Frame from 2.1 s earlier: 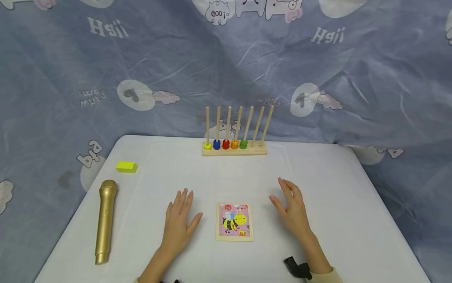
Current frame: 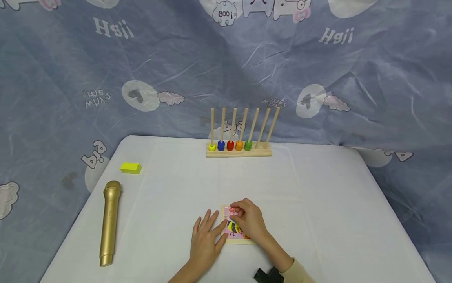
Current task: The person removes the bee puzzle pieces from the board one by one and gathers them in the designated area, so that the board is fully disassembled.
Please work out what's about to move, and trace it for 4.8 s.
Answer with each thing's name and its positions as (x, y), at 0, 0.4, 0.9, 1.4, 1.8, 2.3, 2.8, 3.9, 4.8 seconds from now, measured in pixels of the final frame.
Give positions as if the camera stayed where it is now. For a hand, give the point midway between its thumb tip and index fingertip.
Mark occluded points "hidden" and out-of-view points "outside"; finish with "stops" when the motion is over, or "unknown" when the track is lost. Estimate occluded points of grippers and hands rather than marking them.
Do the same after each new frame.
pink corner puzzle piece with red flower: (230, 211) (231, 211) (242, 200) (274, 191) stops
right hand: (236, 213) (236, 212) (252, 199) (283, 188) (283, 189) (283, 190) (265, 196) (244, 212) (245, 212)

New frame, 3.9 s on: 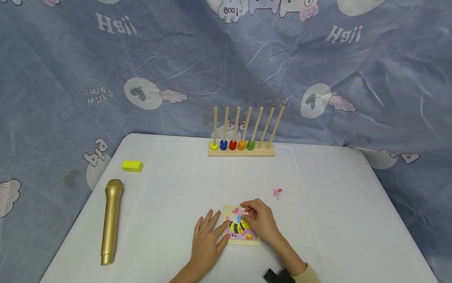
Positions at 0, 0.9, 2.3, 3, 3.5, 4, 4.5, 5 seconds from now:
pink edge puzzle piece with red marks: (240, 211) (240, 211) (289, 192) stops
right hand: (247, 213) (247, 213) (299, 190) (299, 190) (298, 191) (297, 189) (263, 204) (256, 212)

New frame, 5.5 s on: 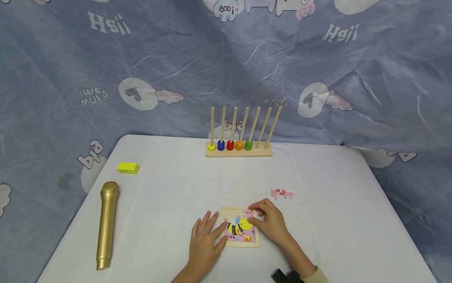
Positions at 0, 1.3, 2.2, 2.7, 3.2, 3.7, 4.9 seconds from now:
pink corner puzzle piece with yellow tab: (249, 213) (302, 191) (297, 196) stops
right hand: (254, 216) (311, 188) (307, 192) (306, 192) (308, 189) (250, 209) (237, 224)

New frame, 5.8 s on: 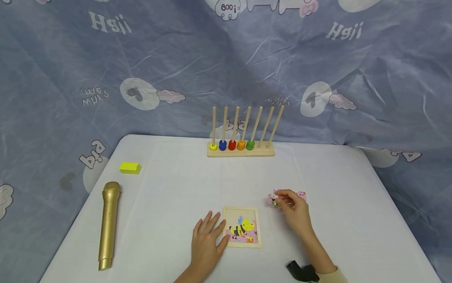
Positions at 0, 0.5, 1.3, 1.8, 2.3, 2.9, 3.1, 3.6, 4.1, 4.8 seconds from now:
right hand: (280, 197) (288, 201) (288, 204) (288, 203) (255, 217) (247, 226) stops

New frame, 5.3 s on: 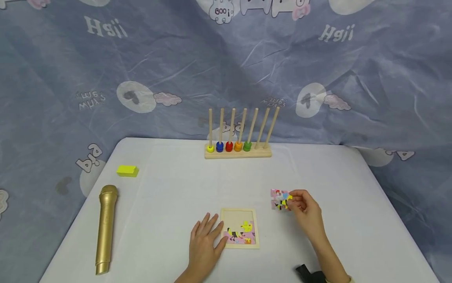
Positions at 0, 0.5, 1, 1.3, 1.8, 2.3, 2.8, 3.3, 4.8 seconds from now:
right hand: (293, 199) (299, 203) (296, 204) (297, 205) (297, 206) (296, 206) (284, 207) (257, 224) (257, 226)

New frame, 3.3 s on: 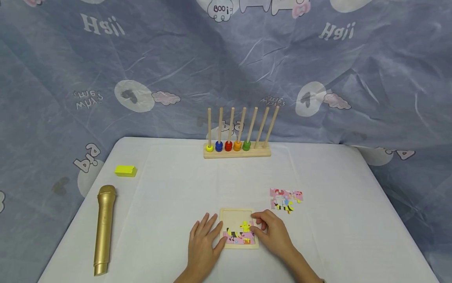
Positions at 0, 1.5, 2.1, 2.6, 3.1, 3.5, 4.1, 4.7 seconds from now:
puzzle piece with yellow bee face: (247, 226) (248, 227) (298, 197) (300, 205) stops
right hand: (256, 224) (256, 226) (306, 196) (311, 203) stops

